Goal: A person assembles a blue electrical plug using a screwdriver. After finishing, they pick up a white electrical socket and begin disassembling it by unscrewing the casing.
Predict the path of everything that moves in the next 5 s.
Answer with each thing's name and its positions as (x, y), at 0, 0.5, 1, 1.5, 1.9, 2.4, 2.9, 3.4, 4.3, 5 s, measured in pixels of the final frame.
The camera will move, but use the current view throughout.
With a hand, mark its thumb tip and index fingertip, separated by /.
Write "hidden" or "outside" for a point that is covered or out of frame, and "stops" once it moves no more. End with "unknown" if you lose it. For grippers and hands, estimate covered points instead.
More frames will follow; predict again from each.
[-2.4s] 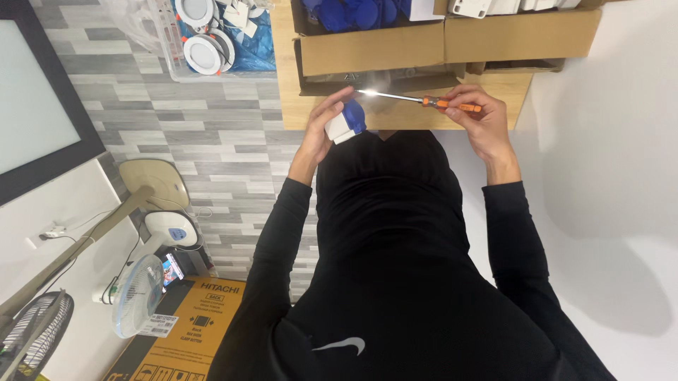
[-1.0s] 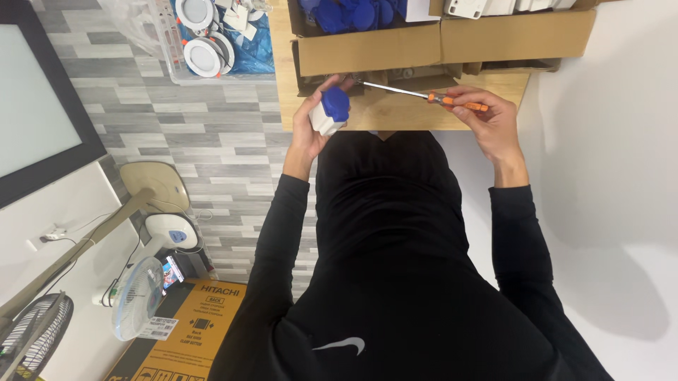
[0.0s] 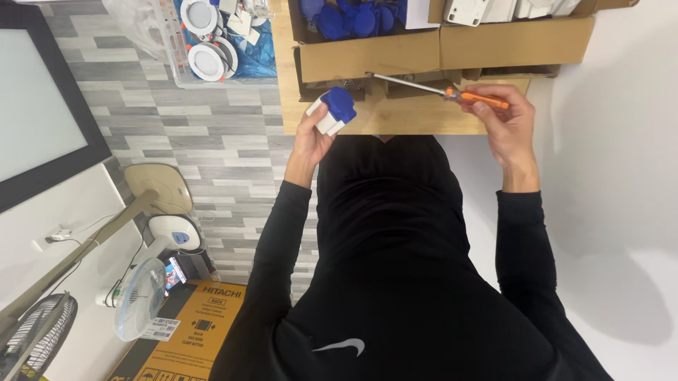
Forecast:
orange-handled screwdriver: (447, 93) (483, 96) (489, 115) (486, 122) (487, 125) (493, 128) (505, 126) (523, 115) (552, 91) (553, 88)
blue socket with flip lid: (340, 104) (362, 101) (369, 99) (375, 101) (377, 103) (381, 102) (409, 97) (434, 86) (463, 61) (468, 64)
white socket housing: (325, 119) (335, 103) (343, 106) (349, 108) (351, 111) (355, 110) (380, 104) (401, 92) (429, 72) (435, 75)
left hand: (328, 104)/(332, 93) (349, 113)/(339, 89) (372, 128)/(357, 88) (378, 125)/(370, 98) (379, 126)/(373, 99) (382, 127)/(380, 104) (405, 123)/(410, 105) (425, 111)/(439, 92) (448, 91)/(472, 68) (452, 91)/(474, 71)
right hand: (475, 101)/(479, 87) (531, 105)/(534, 95) (552, 121)/(553, 112) (549, 126)/(551, 115) (551, 131)/(552, 117) (560, 136)/(558, 119) (556, 119)/(553, 124) (590, 116)/(572, 104) (605, 92)/(605, 82) (609, 87)/(611, 78)

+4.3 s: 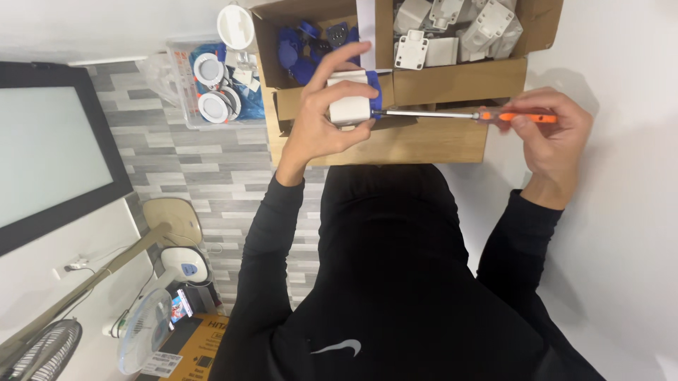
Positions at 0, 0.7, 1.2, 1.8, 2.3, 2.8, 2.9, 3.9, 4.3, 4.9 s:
orange-handled screwdriver: (474, 115) (479, 113) (447, 119) (413, 135) (429, 151) (453, 156) (455, 155) (455, 165) (449, 176) (450, 177)
blue socket with flip lid: (375, 93) (383, 95) (345, 101) (306, 115) (336, 121) (367, 127) (368, 129) (366, 157) (365, 164) (364, 168)
white socket housing: (350, 103) (358, 105) (322, 111) (281, 122) (309, 125) (339, 132) (341, 133) (341, 162) (341, 168) (342, 171)
left hand: (371, 117)/(380, 97) (377, 118)/(386, 100) (346, 123)/(347, 104) (304, 133)/(303, 120) (338, 140)/(330, 126) (369, 146)/(362, 132) (371, 147)/(364, 133) (360, 172)/(363, 165) (357, 179)/(361, 172) (361, 179)/(361, 175)
right hand: (514, 113)/(515, 106) (522, 109)/(524, 102) (496, 101)/(485, 108) (458, 119)/(448, 129) (468, 152)/(463, 144) (503, 159)/(493, 148) (506, 146)/(489, 150) (490, 172)/(503, 165) (488, 170)/(486, 170) (487, 175)/(486, 173)

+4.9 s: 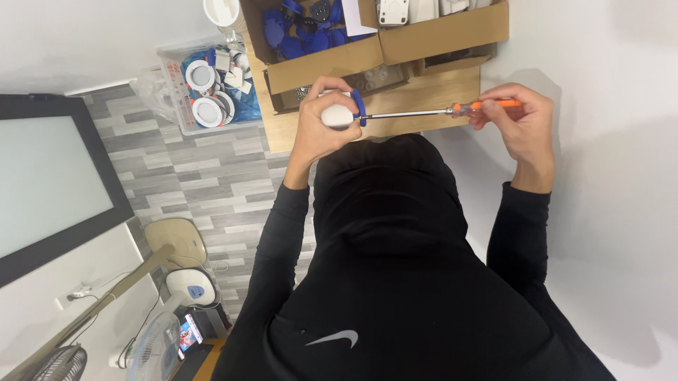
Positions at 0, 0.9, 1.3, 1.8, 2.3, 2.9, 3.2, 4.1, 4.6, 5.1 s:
orange-handled screwdriver: (446, 111) (384, 94) (378, 77) (392, 101) (382, 111) hidden hidden (401, 94) stops
blue socket with flip lid: (359, 108) (320, 117) (308, 112) (303, 109) (331, 102) (366, 89) (378, 90) (408, 86) (408, 95) (403, 103)
white socket housing: (337, 114) (306, 124) (301, 123) (297, 126) (313, 109) (347, 97) (357, 95) (356, 126) (355, 129) hidden
black square gasket: hidden hidden hidden hidden hidden hidden hidden (405, 76) (406, 85) (402, 93)
left hand: (358, 122)/(356, 115) (319, 112)/(316, 109) (303, 103)/(299, 101) (295, 102)/(295, 101) (333, 116)/(316, 81) (371, 117)/(358, 77) (379, 116)/(371, 75) (358, 140)/(358, 110) (356, 141)/(357, 115) (393, 92)/(406, 81)
right hand: (483, 100)/(481, 100) (407, 88)/(407, 80) (401, 73)/(400, 66) (411, 99)/(413, 91) (395, 117)/(393, 109) (367, 118)/(366, 68) (373, 114)/(371, 70) (395, 110)/(414, 60) (395, 119)/(413, 72) (392, 123)/(404, 79)

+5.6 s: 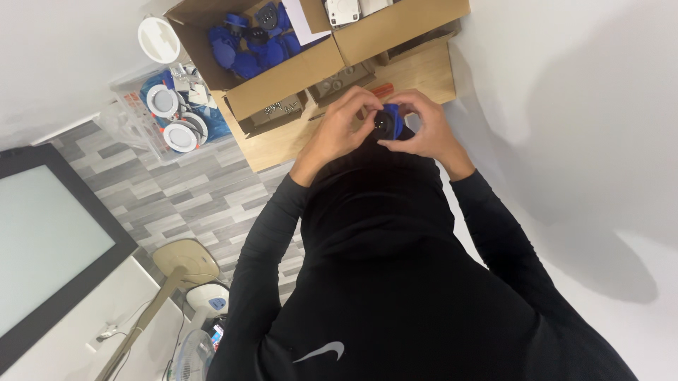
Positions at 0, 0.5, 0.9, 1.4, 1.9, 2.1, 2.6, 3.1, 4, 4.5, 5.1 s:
orange-handled screwdriver: (377, 92) (377, 92) (377, 92) (377, 92) (377, 92) (371, 95) (375, 114) (325, 125) (337, 135) (345, 118) (324, 101)
blue socket with flip lid: (388, 123) (423, 116) (414, 127) (404, 126) (331, 131) (302, 133) (263, 134) (242, 136) (257, 138) (271, 126) (248, 116)
black square gasket: (382, 114) (372, 85) (408, 66) hidden hidden hidden hidden hidden hidden hidden hidden
left hand: (374, 116)/(384, 108) (355, 87)/(357, 77) (394, 74)/(394, 67) (399, 74)/(403, 72) (343, 138)/(328, 114) (318, 142)/(299, 118) (280, 147)/(266, 116) (264, 143)/(243, 115) (277, 142)/(263, 125) (288, 130)/(278, 107) (261, 117)/(256, 101)
right hand: (377, 143)/(388, 101) (411, 133)/(431, 97) (404, 142)/(417, 114) (394, 141)/(407, 110) (353, 125)/(355, 108) (347, 115)/(346, 107) (381, 119)/(379, 117) (346, 135)/(321, 125) (357, 127)/(328, 137) (368, 112)/(336, 117) (364, 95)/(320, 99)

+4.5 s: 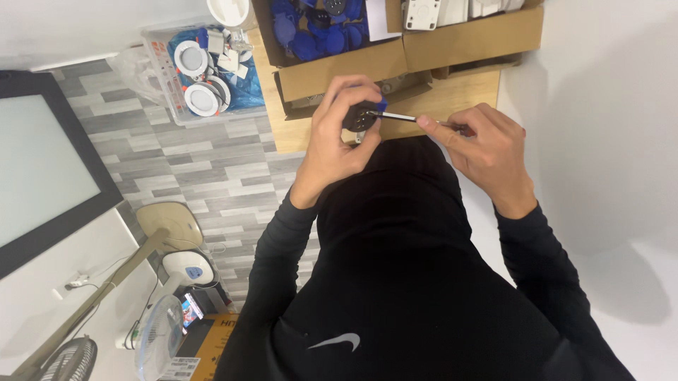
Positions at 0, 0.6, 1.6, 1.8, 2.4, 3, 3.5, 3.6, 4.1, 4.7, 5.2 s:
orange-handled screwdriver: (421, 121) (401, 98) (406, 115) (405, 93) (405, 101) (400, 105) (429, 71) (414, 81) (389, 112) (435, 96) (433, 106)
blue socket with flip lid: (363, 114) (339, 97) (349, 96) (336, 89) (349, 89) (350, 87) (311, 74) (330, 81) (367, 93) (374, 107) (378, 107)
left hand: (375, 121)/(381, 98) (349, 101)/(354, 85) (354, 108)/(364, 85) (344, 99)/(352, 75) (357, 104)/(364, 76) (353, 98)/(365, 75) (337, 89)/(316, 53) (348, 92)/(323, 60) (349, 84)/(373, 71) (352, 83)/(382, 93) (355, 79)/(387, 93)
right hand: (448, 120)/(418, 119) (444, 103)/(405, 97) (417, 121)/(396, 107) (443, 98)/(410, 94) (462, 97)/(404, 97) (433, 107)/(400, 102) (431, 81)/(423, 60) (405, 95)/(404, 73) (366, 116)/(375, 76) (396, 100)/(396, 82) (385, 125)/(399, 77)

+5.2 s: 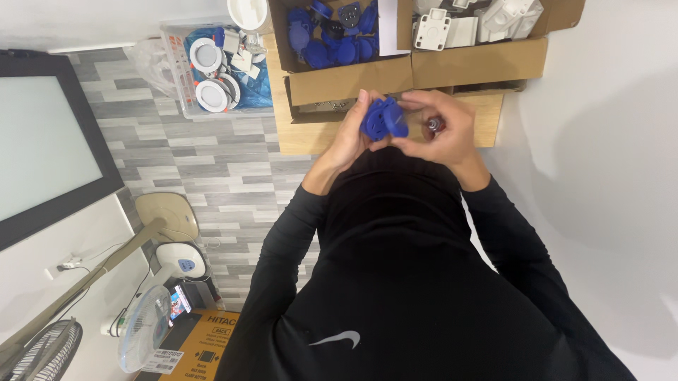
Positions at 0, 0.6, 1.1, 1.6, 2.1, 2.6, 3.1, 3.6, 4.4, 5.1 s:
orange-handled screwdriver: (434, 124) (431, 130) (451, 106) (412, 143) (459, 129) (463, 120) (449, 103) (422, 110) (392, 142) (416, 141)
blue socket with flip lid: (381, 120) (379, 124) (384, 128) (393, 127) (421, 129) (426, 115) (419, 109) (390, 107) (362, 5) hidden
left hand: (361, 92)/(392, 108) (367, 100)/(392, 114) (375, 102)/(396, 120) (382, 106)/(400, 114) (431, 147)/(430, 111) (443, 143)/(432, 91) (423, 129)/(425, 87) (403, 117)/(405, 86) (338, 29)/(339, 11) (380, 147)/(354, 122)
right hand: (387, 138)/(404, 93) (407, 134)/(414, 90) (436, 111)/(424, 98) (386, 145)/(415, 99) (440, 143)/(441, 101) (442, 121)/(443, 101) (430, 108)/(430, 90) (404, 120)/(405, 100) (399, 142)/(391, 133) (409, 147)/(427, 148)

